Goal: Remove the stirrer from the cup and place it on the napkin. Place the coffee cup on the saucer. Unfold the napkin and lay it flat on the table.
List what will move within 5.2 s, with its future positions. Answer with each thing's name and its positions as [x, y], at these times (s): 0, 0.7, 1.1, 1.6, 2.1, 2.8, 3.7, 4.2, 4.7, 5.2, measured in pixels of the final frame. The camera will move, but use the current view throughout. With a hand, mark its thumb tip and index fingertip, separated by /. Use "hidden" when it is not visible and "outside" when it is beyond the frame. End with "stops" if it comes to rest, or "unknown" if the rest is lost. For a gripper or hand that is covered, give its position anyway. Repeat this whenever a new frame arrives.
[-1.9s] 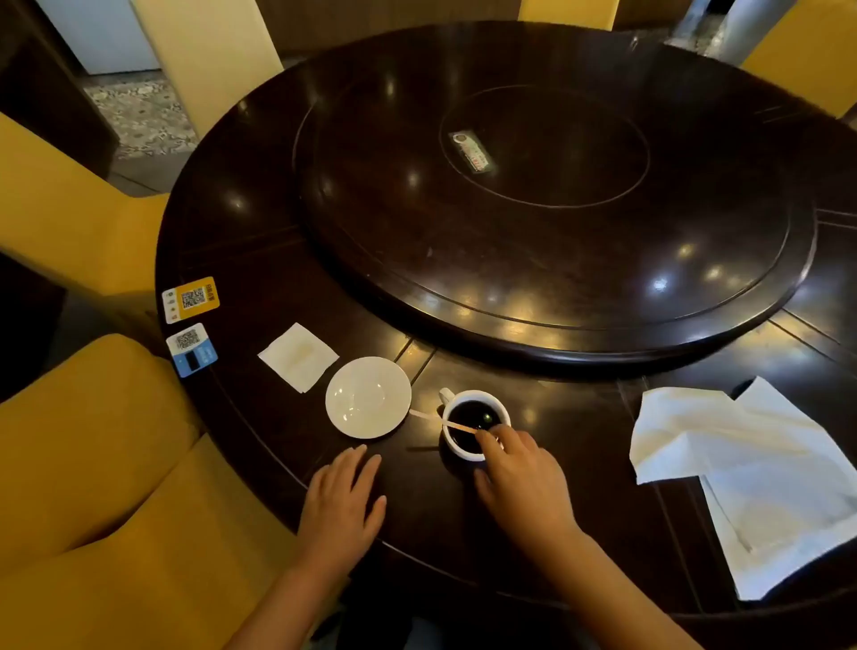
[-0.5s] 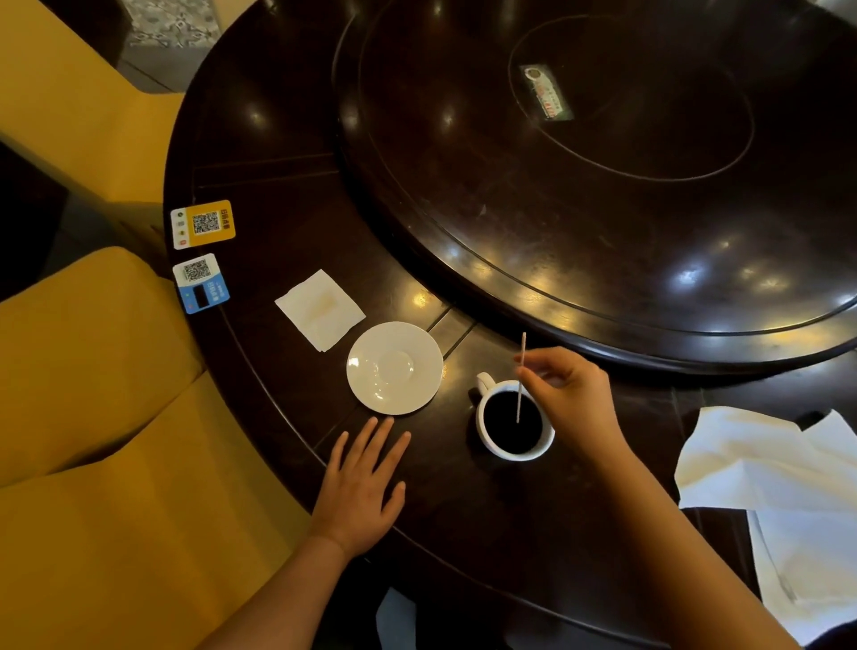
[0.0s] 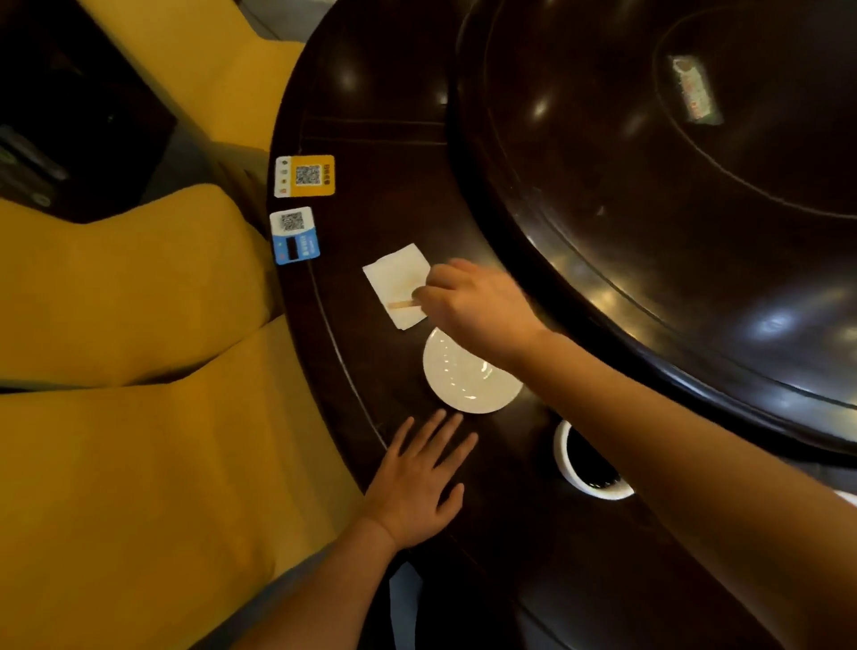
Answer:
wooden stirrer: [410, 303] [380, 303] stops
white coffee cup: [596, 458] [596, 458] [596, 458] [596, 458] [597, 449] [517, 365] [473, 355] [474, 354] [483, 362] [483, 362]
left hand: [457, 488]/[466, 434] [462, 485]/[467, 434] [462, 485]/[466, 442] [459, 484]/[468, 435] [458, 481]/[468, 431] [460, 482]/[469, 432] [460, 483]/[469, 433] [459, 483]/[468, 433] [486, 486]/[490, 445] [715, 575]/[712, 544]
right hand: [426, 309]/[419, 299] [372, 326]/[363, 305] [350, 343]/[359, 312] [482, 406]/[502, 367] [559, 475]/[606, 399] [483, 396]/[517, 315] [446, 383]/[471, 309] [448, 385]/[475, 309] [579, 515]/[591, 505] outside

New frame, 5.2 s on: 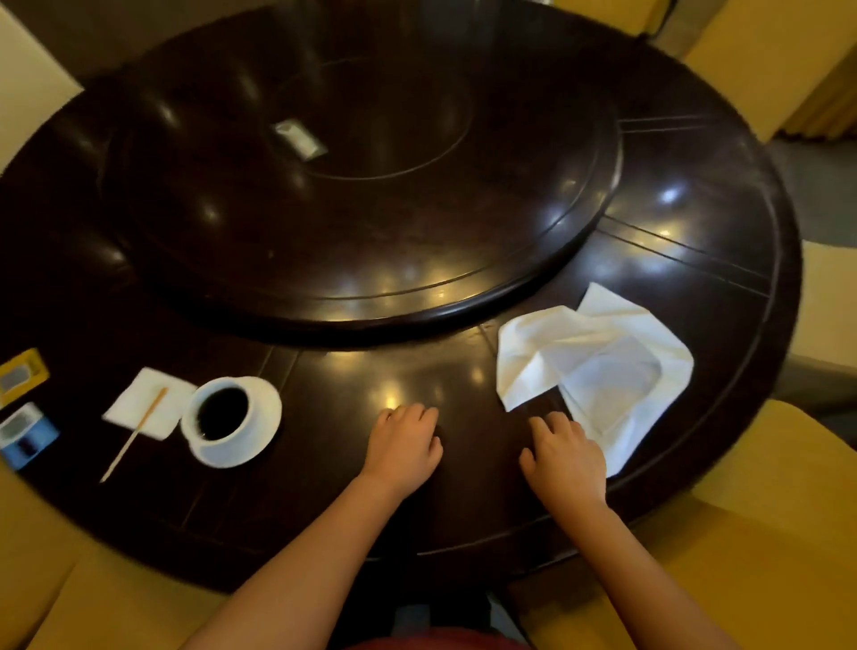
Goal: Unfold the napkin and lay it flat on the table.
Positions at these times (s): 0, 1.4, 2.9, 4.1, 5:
large white cloth napkin: [603, 369] [534, 395] [429, 251] [429, 343] [440, 372]
left hand: [445, 428]/[443, 411] [397, 389]/[398, 372] [270, 123]/[282, 132] [344, 464]/[350, 468] [315, 526]/[315, 521]
right hand: [532, 445]/[540, 421] [521, 370]/[518, 367] [544, 128]/[534, 131] [538, 449]/[535, 444] [556, 507]/[557, 501]

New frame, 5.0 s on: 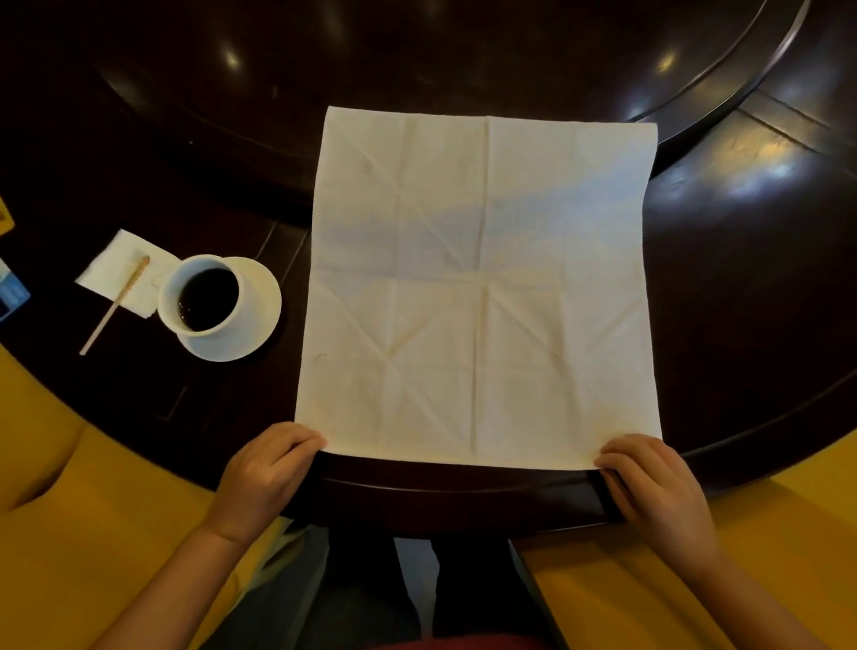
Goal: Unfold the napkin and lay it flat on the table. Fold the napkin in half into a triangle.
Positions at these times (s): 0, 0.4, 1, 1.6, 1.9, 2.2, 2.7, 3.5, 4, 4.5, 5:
large white cloth napkin: [481, 284] [479, 313] [476, 307] [479, 343] [478, 340] [479, 342] [478, 344] [477, 350] [438, 319] [428, 289] [436, 305]
left hand: [314, 444]/[315, 436] [349, 460]/[347, 414] [384, 396]/[366, 345] [439, 387]/[425, 331] [452, 321]/[444, 274] [412, 306]/[389, 257] [548, 460]/[547, 398] [562, 438]/[547, 393] [359, 280]/[365, 278] [347, 242]/[320, 211] [449, 349]/[418, 302]
right hand: [602, 469]/[602, 461] [562, 471]/[562, 432] [571, 386]/[606, 343] [527, 368]/[547, 322] [498, 312]/[505, 267] [569, 275]/[587, 234] [630, 558]/[595, 474] [598, 401]/[593, 388] [439, 234]/[439, 229] [376, 163]/[379, 140] [458, 318]/[456, 269]

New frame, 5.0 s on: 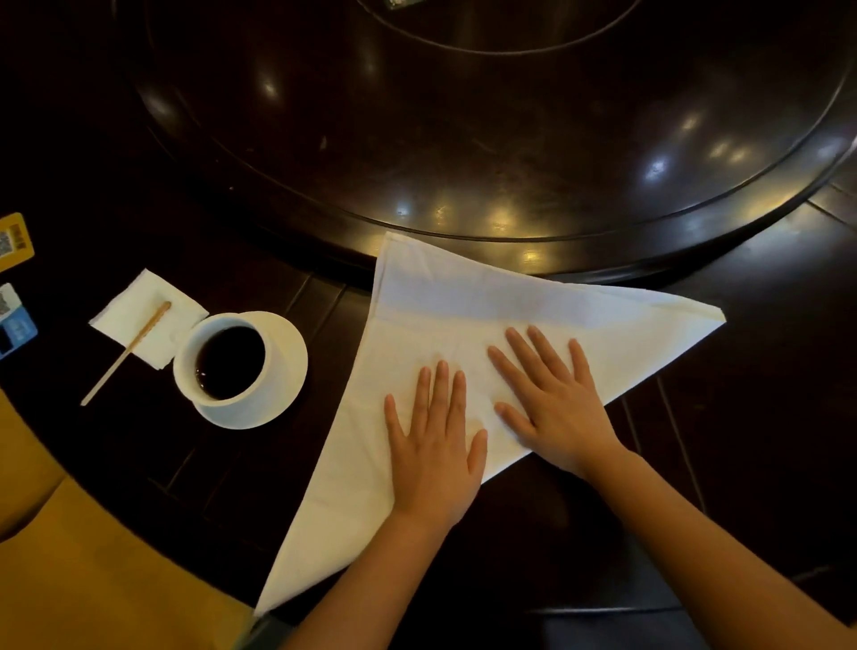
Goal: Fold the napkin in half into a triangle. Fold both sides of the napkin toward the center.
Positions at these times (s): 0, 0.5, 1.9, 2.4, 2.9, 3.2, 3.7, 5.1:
large white cloth napkin: [469, 375] [524, 454] [523, 473] [517, 469] [523, 470] [523, 470] [523, 470] [500, 473]
left hand: [484, 432]/[452, 375] [500, 503]/[508, 436] [507, 530]/[508, 458] [514, 519]/[501, 439] [514, 514]/[495, 436] [500, 509]/[475, 431] [463, 511]/[443, 445] [540, 516]/[519, 440]
right hand: [497, 400]/[498, 344] [539, 514]/[563, 452] [563, 308]/[560, 306] [537, 333]/[541, 306] [598, 532]/[605, 468] [703, 512]/[731, 456] [491, 502]/[494, 442] [744, 589]/[791, 558]

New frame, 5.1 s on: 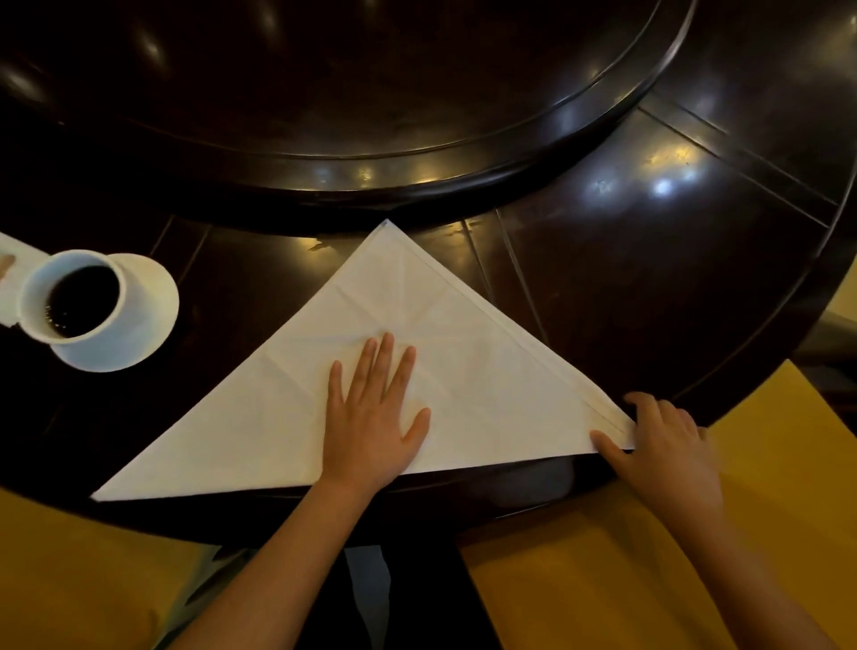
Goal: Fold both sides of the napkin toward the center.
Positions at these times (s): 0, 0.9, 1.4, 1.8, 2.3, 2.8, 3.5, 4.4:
large white cloth napkin: [395, 382] [385, 374] [359, 375] [352, 369] [348, 369] [354, 371] [354, 371] [347, 360]
left hand: [426, 407]/[403, 346] [415, 390]/[387, 342] [415, 396]/[398, 345] [420, 404]/[401, 352] [419, 446]/[405, 389] [423, 450]/[406, 390] [222, 454]/[178, 417] [188, 418]/[191, 405]
right hand: [596, 436]/[631, 406] [466, 312]/[464, 306] [399, 241]/[407, 247] [394, 318]/[384, 273] [385, 291]/[390, 240] [459, 366]/[456, 305] [305, 437]/[289, 376] [236, 435]/[242, 387]

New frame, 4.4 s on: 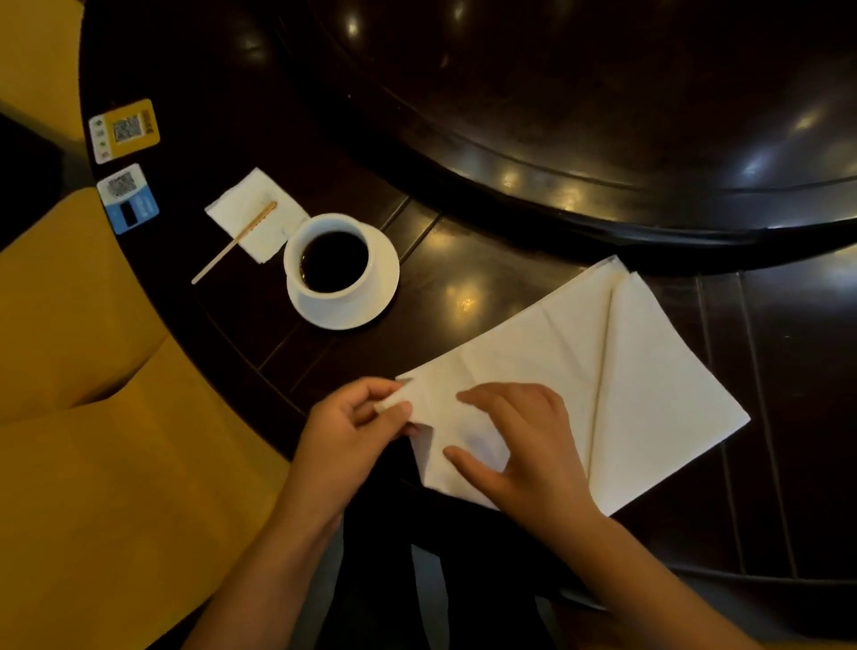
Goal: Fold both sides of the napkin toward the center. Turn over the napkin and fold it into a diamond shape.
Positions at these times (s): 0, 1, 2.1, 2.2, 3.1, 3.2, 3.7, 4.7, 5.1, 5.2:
large white cloth napkin: [569, 399] [588, 395] [589, 394] [590, 394] [579, 428] [579, 428] [578, 434] [610, 413] [598, 406] [597, 406]
left hand: [407, 403]/[414, 393] [578, 363]/[584, 300] [578, 507]/[615, 458] [590, 399]/[593, 336] [528, 376]/[518, 332] [533, 358]/[525, 325] [536, 342]/[534, 338] [542, 444]/[567, 387] [579, 378]/[579, 320] [574, 381]/[566, 316]
right hand: [447, 437]/[458, 390] [598, 269]/[607, 258] [588, 312]/[581, 265] [589, 311]/[581, 265] [620, 339]/[639, 292] [642, 356]/[661, 321] [633, 365]/[645, 364] [664, 473]/[665, 406] [595, 391]/[628, 343] [613, 397]/[663, 350]

